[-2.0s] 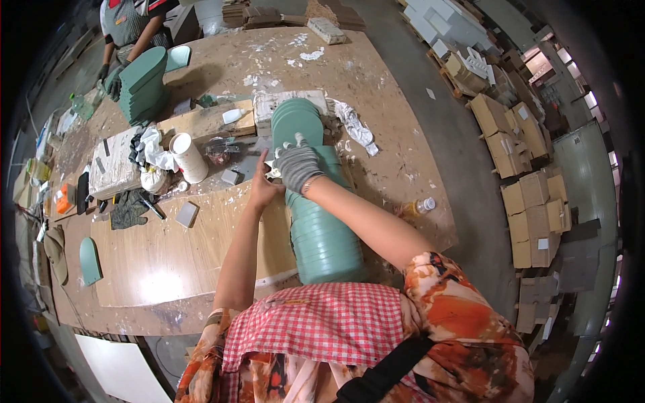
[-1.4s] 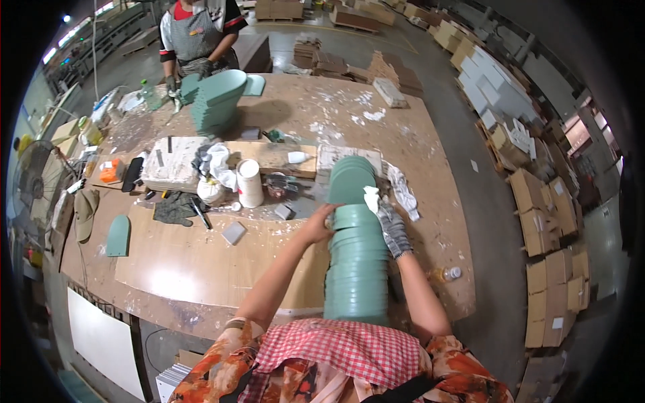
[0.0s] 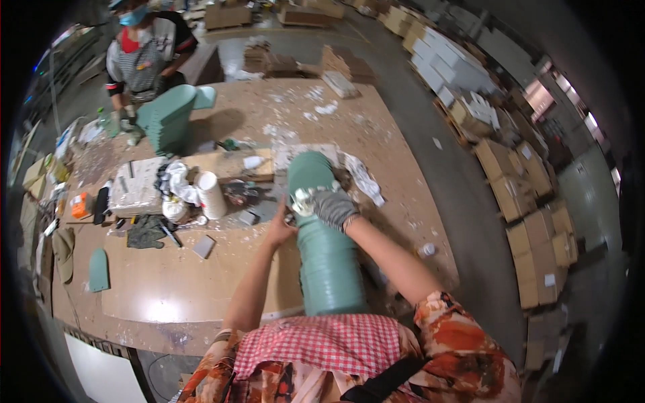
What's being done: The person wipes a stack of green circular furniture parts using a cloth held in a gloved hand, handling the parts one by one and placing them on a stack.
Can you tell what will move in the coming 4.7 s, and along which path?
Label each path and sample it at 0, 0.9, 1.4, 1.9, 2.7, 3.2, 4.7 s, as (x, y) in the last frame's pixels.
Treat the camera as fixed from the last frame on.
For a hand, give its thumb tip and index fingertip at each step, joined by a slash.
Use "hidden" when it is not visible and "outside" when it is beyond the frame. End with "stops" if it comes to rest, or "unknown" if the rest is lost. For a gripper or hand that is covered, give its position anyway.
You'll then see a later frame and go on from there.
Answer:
white wiping cloth: (303, 203) (282, 210) (326, 191) (299, 200) (322, 192) (341, 210) (338, 217)
small batch of green rounded panels: (316, 215) (315, 211) (312, 211) (307, 224) (298, 205) (308, 201) (312, 198)
left hand: (300, 230)/(283, 196) (291, 230)/(271, 200) (297, 229)/(297, 196) (298, 229)/(295, 205) (286, 225)/(285, 197) (294, 220)/(292, 192) (311, 216)/(287, 187)
right hand: (306, 205)/(306, 194) (288, 212)/(286, 206) (333, 200)/(328, 195) (307, 218)/(301, 199) (325, 206)/(324, 200) (343, 223)/(343, 216) (348, 221)/(343, 215)

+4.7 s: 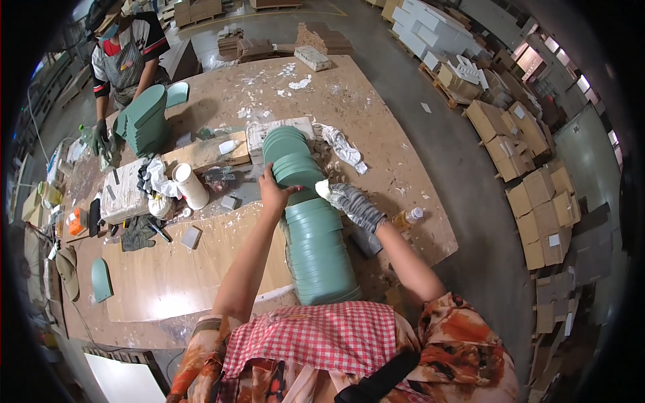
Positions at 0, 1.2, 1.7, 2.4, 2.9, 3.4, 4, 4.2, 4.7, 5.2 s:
white wiping cloth: (324, 188) (300, 161) (298, 154) (283, 174) (290, 160) (312, 178) (327, 143) (280, 157) (285, 167) (318, 144)
small batch of green rounded panels: (296, 172) (282, 183) (288, 182) (303, 184) (286, 176) (289, 186) (311, 169) (281, 182) (305, 174) (300, 173)
left hand: (297, 190)/(270, 164) (312, 189)/(286, 160) (294, 197)/(268, 171) (272, 193)/(252, 181) (291, 194)/(269, 161) (302, 194)/(276, 161) (280, 199)/(270, 177) (282, 198)/(274, 175) (280, 192)/(262, 166) (283, 193)/(270, 164)
right hand: (334, 192)/(329, 186) (318, 179)/(325, 152) (302, 165)/(298, 154) (264, 200)/(259, 187) (290, 169)/(292, 153) (312, 207)/(321, 161) (300, 162)/(293, 154) (283, 170)/(279, 157) (264, 188)/(264, 176) (307, 151)/(308, 141)

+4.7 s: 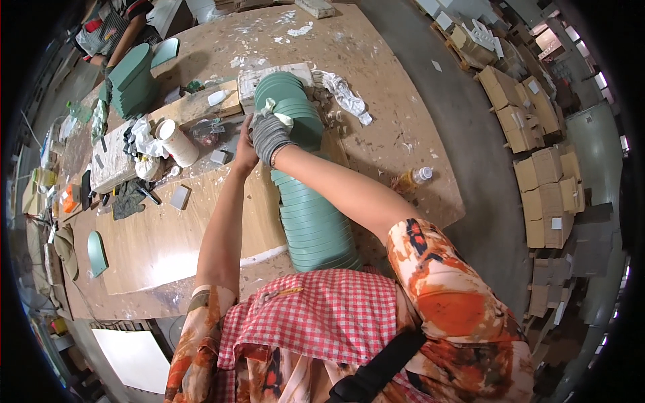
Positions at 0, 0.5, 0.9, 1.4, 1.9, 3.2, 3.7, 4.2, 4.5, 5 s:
white wiping cloth: (277, 115) (315, 89) (257, 112) (295, 89) (265, 107) (393, 116) (420, 159) (444, 162) (416, 168) (334, 95)
small batch of green rounded panels: (300, 123) (296, 121) (301, 120) (278, 123) (263, 139) (291, 132) (296, 135) (287, 135) stops
short stack of green rounded panels: (279, 89) (279, 89) (279, 89) (279, 89) (279, 89) (279, 89) (279, 89) (278, 101) (289, 97) (283, 98)
plastic bottle of amber liquid: (413, 178) (413, 178) (413, 178) (413, 178) (413, 178) hidden (404, 174) (423, 154) (397, 176) (399, 173)
left hand: (272, 143)/(252, 116) (276, 144)/(261, 113) (270, 144)/(258, 116) (281, 143)/(263, 112) (279, 148)/(262, 119) (271, 127)/(278, 127) (269, 127)/(275, 132) (271, 125)/(238, 105) (277, 98)/(269, 72) (273, 115)/(255, 87)
right hand: (255, 139)/(254, 126) (302, 97)/(303, 87) (258, 130)/(250, 116) (302, 94)/(300, 84) (270, 123)/(262, 107) (396, 138)/(400, 123) (420, 164)/(416, 161) (436, 159)/(438, 149) (410, 170)/(410, 165) (338, 113)/(340, 100)

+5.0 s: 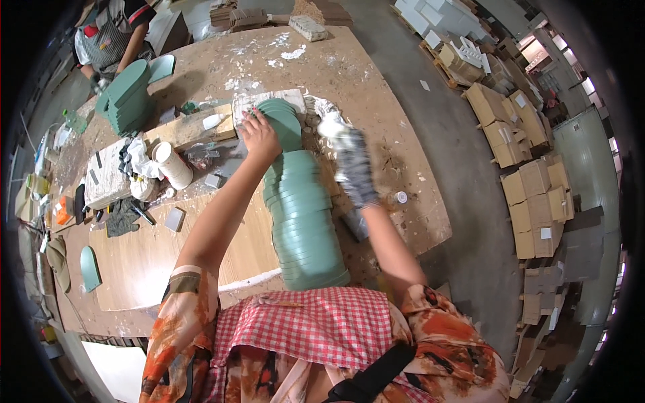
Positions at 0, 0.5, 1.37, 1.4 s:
white wiping cloth: (332, 126) (285, 146) (297, 122) (293, 117)
short stack of green rounded panels: (281, 125) (277, 126) (281, 139) (278, 141)
left hand: (271, 141)/(254, 112) (273, 136)/(256, 102) (270, 159)/(258, 144) (269, 160)/(258, 146)
right hand: (335, 144)/(337, 131) (293, 154)/(294, 148) (298, 129)/(295, 125) (301, 121)/(298, 116)

